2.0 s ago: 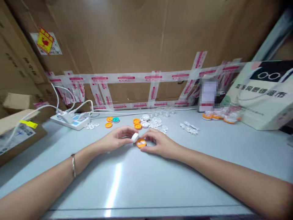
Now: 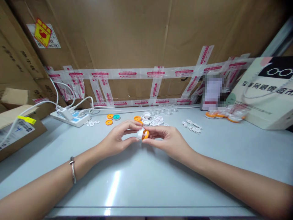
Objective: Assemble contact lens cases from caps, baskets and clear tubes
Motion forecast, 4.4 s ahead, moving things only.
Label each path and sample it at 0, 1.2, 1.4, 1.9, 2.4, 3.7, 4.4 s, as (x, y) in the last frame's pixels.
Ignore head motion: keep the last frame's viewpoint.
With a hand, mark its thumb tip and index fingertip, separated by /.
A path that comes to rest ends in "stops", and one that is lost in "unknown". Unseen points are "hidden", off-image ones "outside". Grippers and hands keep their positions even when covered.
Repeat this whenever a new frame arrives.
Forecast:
white round cap housing: (141, 134) (143, 135) (143, 135) (142, 135) (142, 137) (140, 140) (139, 140)
orange cap with white gears: (146, 134) (146, 135) (146, 135) (146, 135) (146, 137) (140, 144) (139, 145)
left hand: (138, 139)/(141, 132) (140, 140)/(144, 131) (140, 140)/(144, 131) (139, 141)/(144, 132) (138, 141)/(144, 138) (140, 145)/(144, 141) (140, 145)/(142, 135)
right hand: (144, 141)/(139, 130) (145, 141)/(138, 130) (145, 141)/(139, 130) (145, 142)/(140, 133) (144, 144)/(141, 138) (149, 128)/(148, 129) (163, 129)/(163, 124)

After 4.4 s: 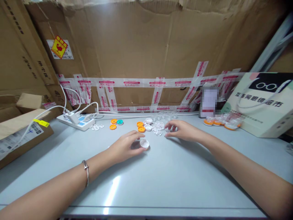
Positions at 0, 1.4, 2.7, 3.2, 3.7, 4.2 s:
white lens basket holder: hidden (184, 130) (142, 130) (143, 131) (145, 133) (147, 137)
small white basket cover: hidden (166, 135) (166, 135) (166, 135) (156, 128) (151, 131)
left hand: (145, 148)/(147, 139) (141, 142)/(145, 136) (137, 133)/(138, 131) (138, 133)/(140, 132) (140, 135)/(141, 135) (143, 138)/(145, 138)
right hand: (165, 134)/(165, 130) (185, 132)/(185, 130) (166, 128)/(167, 127) (165, 137)/(166, 136) (156, 130)/(156, 128) (152, 133)/(153, 131)

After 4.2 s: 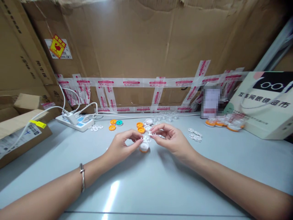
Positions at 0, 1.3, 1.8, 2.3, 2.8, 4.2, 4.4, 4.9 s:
white lens basket holder: (146, 139) (144, 141) (145, 135) (142, 132) (142, 133) (143, 139) stops
small white basket cover: (150, 134) (145, 140) (147, 135) hidden hidden hidden hidden hidden
small white basket cover: hidden hidden hidden (167, 132) (161, 130) (145, 139) (145, 139) hidden
left hand: (142, 140)/(144, 140) (145, 142)/(142, 141) (141, 137)/(140, 138) (138, 135)/(137, 136) (138, 135)/(137, 136) (141, 138)/(140, 141) stops
right hand: (151, 136)/(152, 133) (152, 143)/(143, 146) (151, 131)/(147, 124) (165, 134)/(168, 132) (162, 130)/(162, 131) (146, 143)/(144, 138) (147, 144)/(141, 138) (149, 143)/(140, 140)

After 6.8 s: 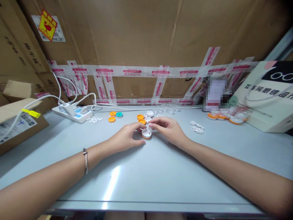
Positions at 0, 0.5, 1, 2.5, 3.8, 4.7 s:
white round cap housing: (146, 133) (147, 135) (149, 137) (150, 135) (153, 121) (153, 124)
orange cap with white gears: (146, 137) (147, 139) (149, 142) (151, 140) (157, 124) (157, 127)
white lens basket holder: (148, 125) (150, 127) (154, 125) (161, 122) hidden hidden
left hand: (144, 141)/(148, 131) (144, 142)/(148, 135) (146, 135)/(149, 136) (151, 139)/(154, 138) (152, 130)/(151, 124) (151, 131)/(153, 128)
right hand: (150, 125)/(149, 124) (151, 125)/(151, 123) (153, 122)/(153, 120) (160, 119)/(159, 119) (157, 126)/(161, 136) (157, 124)/(154, 126)

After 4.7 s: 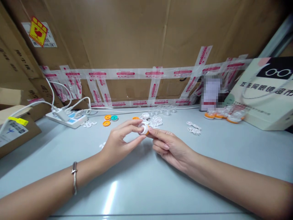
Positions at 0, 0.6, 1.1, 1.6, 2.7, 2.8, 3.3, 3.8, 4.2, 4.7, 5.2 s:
white round cap housing: (143, 129) (141, 132) (140, 131) (143, 128) (132, 138) stops
orange cap with white gears: (147, 132) (146, 133) (145, 132) (146, 132) (146, 132) (145, 133) (141, 142) (142, 141) (143, 140) stops
left hand: (143, 136)/(144, 133) (143, 137)/(146, 127) (142, 136)/(144, 126) (141, 133)/(147, 124) (136, 143)/(139, 137) (138, 138)/(141, 132) (138, 143)/(140, 145) (137, 142)/(138, 143) (137, 139)/(141, 142) (137, 141)/(144, 141) (138, 142)/(145, 139)
right hand: (148, 129)/(145, 130) (147, 131)/(147, 133) (146, 130)/(146, 132) (147, 130)/(147, 129) (148, 131)/(148, 134) (147, 132)/(148, 136) (142, 142)/(143, 144) (143, 142)/(147, 143) (144, 141)/(147, 143) (147, 139)/(150, 142) (146, 139)/(148, 141)

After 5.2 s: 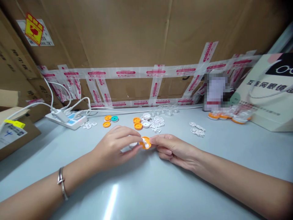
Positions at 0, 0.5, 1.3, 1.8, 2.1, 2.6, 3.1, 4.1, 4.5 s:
white round cap housing: (133, 144) (133, 144) (133, 144) (133, 144) (133, 144) (133, 144) (134, 141) (137, 134) (138, 134)
orange cap with white gears: (146, 143) (145, 141) (146, 143) (148, 152) (147, 153) (147, 151) (148, 152) (146, 140) (146, 140)
left hand: (139, 146)/(146, 144) (140, 152)/(147, 147) (138, 143)/(145, 145) (143, 154)/(145, 155) (142, 159)/(140, 160) (141, 159)/(141, 162) (141, 152)/(151, 156) (135, 139)/(142, 127) (138, 139)/(143, 129)
right hand: (148, 143)/(150, 145) (149, 140)/(151, 144) (148, 142)/(149, 146) (145, 148)/(146, 153) (146, 148)/(145, 154) (145, 148)/(146, 152) (146, 147)/(146, 151) (149, 138)/(151, 142) (148, 137)/(149, 142)

